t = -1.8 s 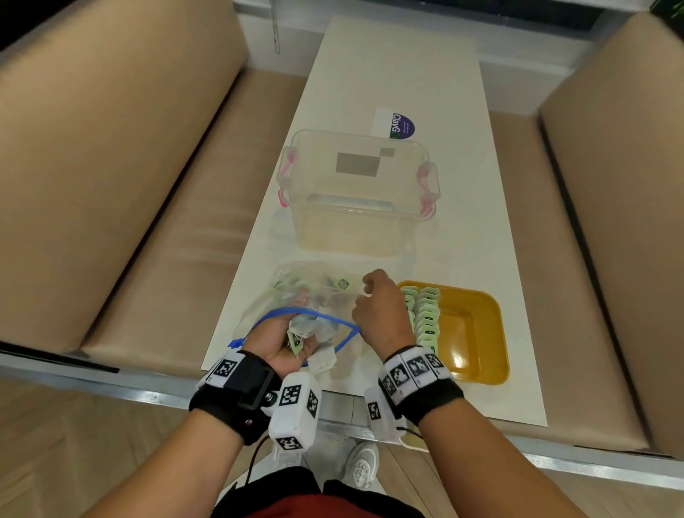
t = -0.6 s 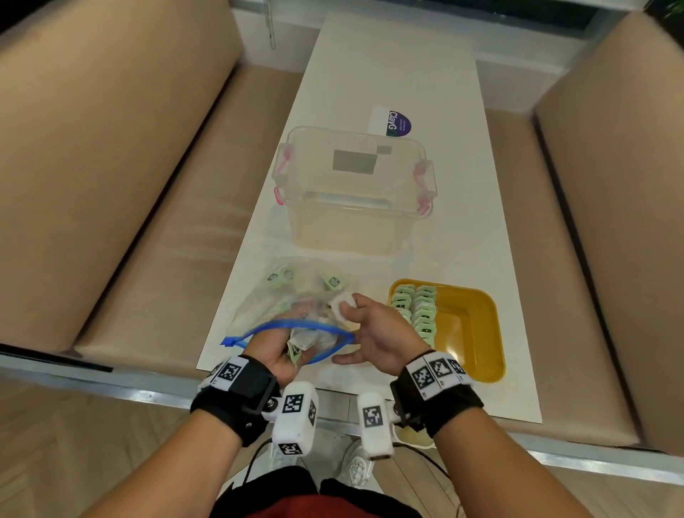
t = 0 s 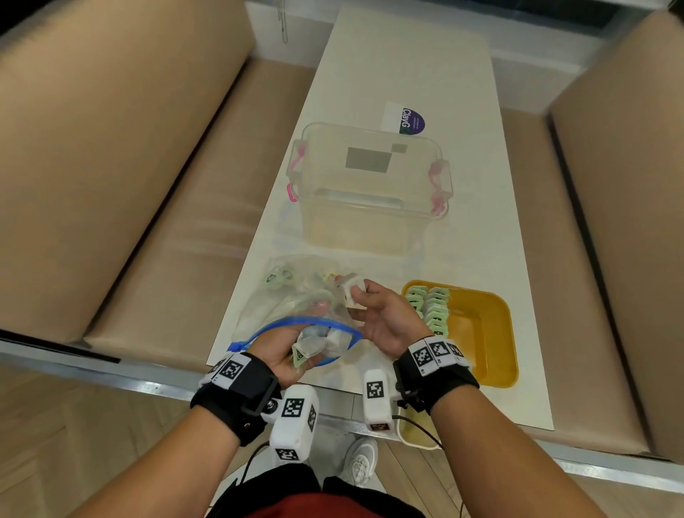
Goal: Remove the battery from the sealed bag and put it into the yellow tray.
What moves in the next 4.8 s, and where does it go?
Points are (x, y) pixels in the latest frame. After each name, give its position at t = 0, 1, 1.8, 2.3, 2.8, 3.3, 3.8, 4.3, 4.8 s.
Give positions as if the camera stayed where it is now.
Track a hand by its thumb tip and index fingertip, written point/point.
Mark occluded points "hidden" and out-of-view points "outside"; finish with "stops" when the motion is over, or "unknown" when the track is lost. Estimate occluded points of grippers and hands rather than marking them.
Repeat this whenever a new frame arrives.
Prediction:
clear zip bag with blue seal: (299, 300) (317, 310) stops
bunch of white-green battery packets: (314, 342) (277, 382) (325, 310) (326, 318) stops
white-green battery packet: (354, 289) (357, 285) (432, 295) (475, 320) (482, 332) (463, 353) (445, 359) (443, 358) (439, 360)
left hand: (327, 320)/(336, 314) (296, 342)/(315, 349) (335, 275)/(339, 280) (334, 289)/(338, 284) (335, 292)/(339, 291) stops
right hand: (346, 294)/(346, 292) (352, 287)/(354, 295) (442, 307)/(439, 320) (485, 325)/(484, 313) (470, 328)/(472, 329) (458, 348)/(460, 348) (444, 357)/(446, 353) (448, 357)/(452, 343) (438, 348)/(436, 329)

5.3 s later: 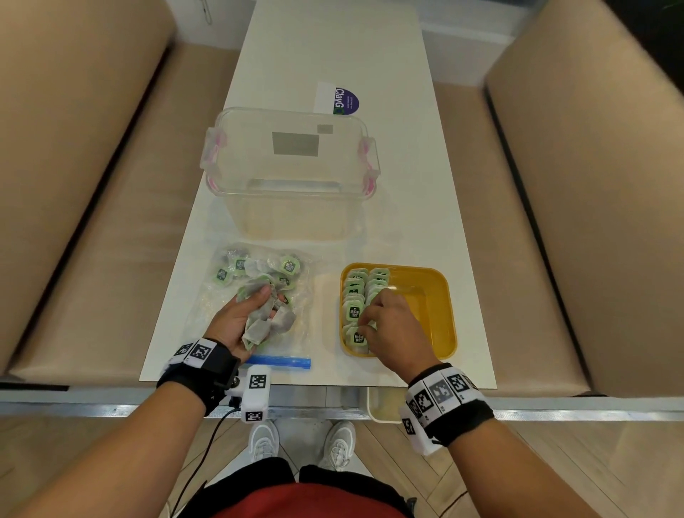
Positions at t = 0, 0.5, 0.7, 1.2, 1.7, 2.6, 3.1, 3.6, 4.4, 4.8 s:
bunch of white-green battery packets: (266, 315) (264, 309) (262, 306) (247, 299) (250, 296) (258, 305) stops
white-green battery packet: hidden hidden hidden (281, 285) (341, 259) (413, 281) (416, 288) (407, 284) (400, 284) (397, 281)
left hand: (270, 287)/(275, 284) (269, 273)/(284, 273) (264, 273)/(278, 273) (248, 268)/(256, 271) (251, 265)/(267, 267) (265, 276)/(271, 277) (263, 279)/(270, 274) stops
right hand: (360, 325)/(359, 324) (278, 328)/(275, 294) (277, 317)/(266, 280) (284, 292)/(285, 278) (338, 260)/(341, 264) (431, 278)/(425, 278) (432, 279)/(420, 279) (422, 275)/(415, 277) (412, 273)/(406, 276) (410, 273)/(405, 273)

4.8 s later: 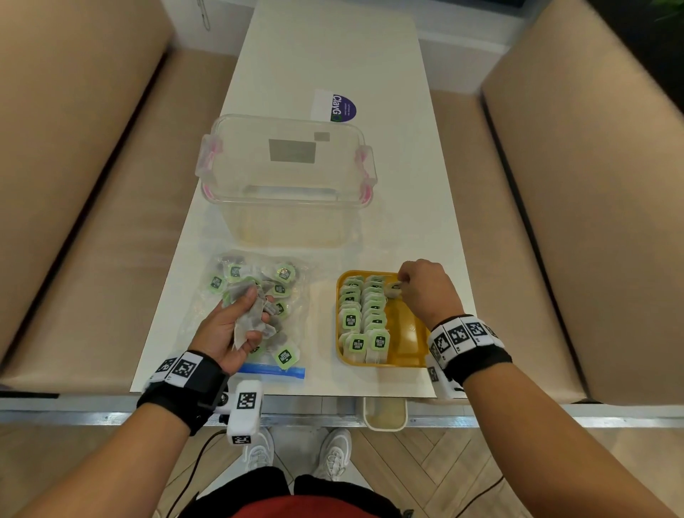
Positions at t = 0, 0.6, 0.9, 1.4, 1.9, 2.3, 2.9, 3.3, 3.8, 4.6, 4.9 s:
bunch of white-green battery packets: (249, 316) (245, 310) (226, 314) (224, 319) (225, 317) (233, 317) (244, 317) (242, 316) (241, 317) (237, 319) (232, 318)
white-green battery packet: (285, 356) (285, 356) (285, 354) (284, 352) (282, 350) (304, 325) (416, 290) (413, 290) (401, 298) (395, 290) (394, 286)
left hand: (255, 290)/(263, 286) (248, 281)/(259, 282) (229, 284)/(247, 285) (229, 291)/(240, 288) (228, 291)/(239, 287) (238, 293)/(244, 286) (250, 292)/(255, 287) (249, 292)/(253, 288) (248, 294)/(255, 290) (244, 296)/(249, 292) (237, 293)/(245, 287)
right hand: (406, 282)/(402, 281) (307, 313)/(308, 306) (279, 359)/(292, 340) (282, 360)/(297, 342) (296, 352)/(293, 331) (316, 330)/(313, 308) (426, 287)/(411, 280) (433, 286)/(419, 283) (409, 291)/(402, 291) (413, 281)/(401, 279) (342, 300)/(340, 300)

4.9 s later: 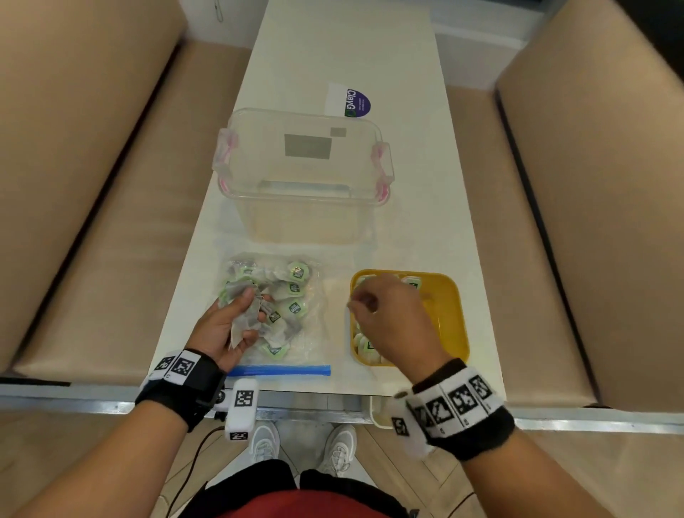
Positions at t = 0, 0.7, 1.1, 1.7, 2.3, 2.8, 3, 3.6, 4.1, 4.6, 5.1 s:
bunch of white-green battery packets: (246, 314) (239, 316) (235, 313) (266, 316) (266, 319) (268, 320) (265, 315) (257, 312) (275, 306) (281, 314) (278, 306)
white-green battery packet: hidden (278, 340) (332, 297) (428, 303) (411, 299) (409, 295) stops
white-green battery packet: hidden hidden hidden hidden hidden hidden hidden (288, 292) (296, 277) (293, 288) (378, 263)
left hand: (252, 289)/(259, 283) (245, 295)/(251, 290) (243, 292)/(248, 282) (277, 294)/(278, 285) (277, 298)/(277, 293) (279, 296)/(280, 293) (275, 292)/(281, 289) (259, 283)/(280, 275) (273, 281)/(286, 281) (297, 290)/(296, 279) (283, 279)/(294, 278)
right hand: (358, 300)/(356, 299) (286, 350)/(280, 337) (351, 308)/(331, 292) (446, 293)/(434, 293) (422, 295)/(412, 293) (395, 275)/(387, 269) (320, 303)/(316, 289) (289, 294)/(290, 289) (318, 286)/(310, 258) (301, 294)/(287, 279) (374, 260)/(371, 259)

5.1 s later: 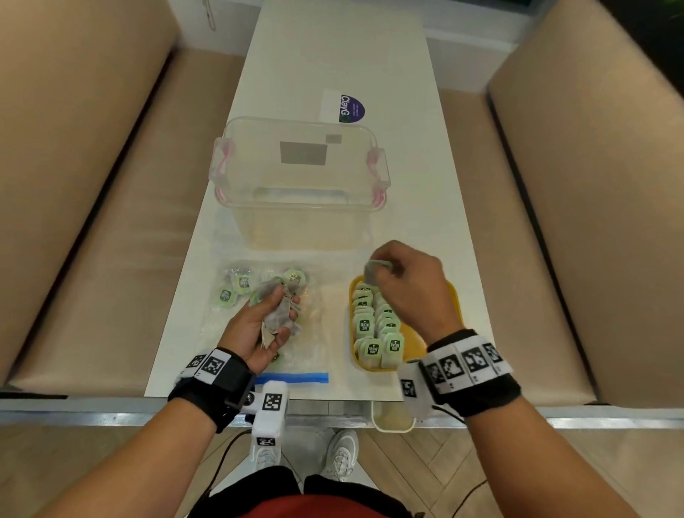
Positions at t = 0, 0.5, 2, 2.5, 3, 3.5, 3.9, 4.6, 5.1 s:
bunch of white-green battery packets: (277, 314) (270, 321) (266, 332) (266, 331) (265, 331) (276, 325) (274, 317) (273, 319) (274, 324)
white-green battery packet: (376, 269) (427, 296) (422, 314) (423, 319) (408, 313) (410, 306) stops
white-green battery packet: hidden hidden hidden hidden hidden hidden hidden (389, 292) (433, 307)
left hand: (282, 287)/(292, 285) (275, 295)/(287, 292) (274, 308)/(279, 301) (274, 307)/(277, 303) (272, 307)/(278, 301) (280, 300)/(291, 298) (281, 292)/(293, 291) (270, 293)/(279, 290) (274, 300)/(287, 299)
right hand: (373, 266)/(369, 265) (439, 287)/(427, 289) (444, 315)/(437, 310) (446, 312)/(432, 313) (423, 307)/(410, 307) (325, 320)/(332, 308) (272, 342)/(274, 333) (394, 295)/(381, 291) (445, 303)/(433, 302)

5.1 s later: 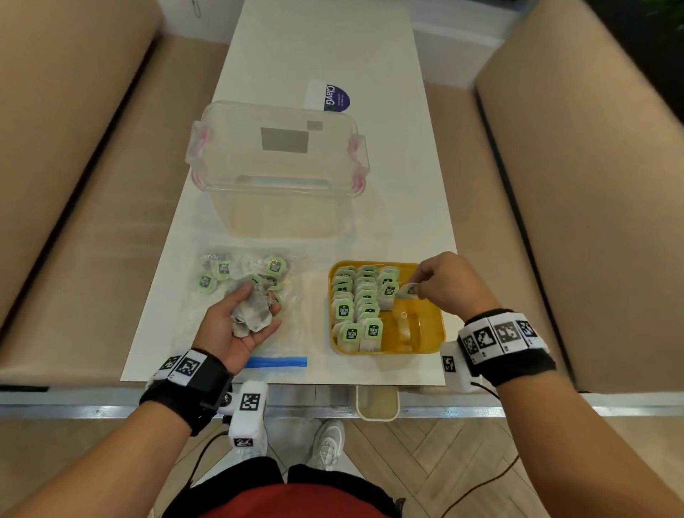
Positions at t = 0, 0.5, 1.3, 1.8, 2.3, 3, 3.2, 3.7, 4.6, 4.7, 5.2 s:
white-green battery packet: (408, 290) (398, 301) (388, 304) (385, 297) stops
white-green battery packet: hidden hidden hidden hidden hidden (283, 289) (335, 273) (398, 279) (391, 310) (391, 309) (391, 304)
left hand: (252, 285)/(266, 284) (248, 287)/(256, 286) (247, 289)/(255, 289) (253, 286)/(265, 286) (263, 285)/(279, 285) (265, 284)/(276, 284) (263, 285)/(280, 287) (260, 290)/(272, 287) (260, 296)/(271, 295) stops
right hand: (422, 288)/(410, 287) (418, 301)/(406, 299) (406, 301)/(388, 295) (402, 285)/(394, 266) (283, 330)/(272, 309) (296, 285)/(290, 281) (346, 264)/(339, 264) (415, 272)/(406, 273) (396, 313)/(394, 301) (386, 316)/(396, 299) (382, 312)/(391, 298)

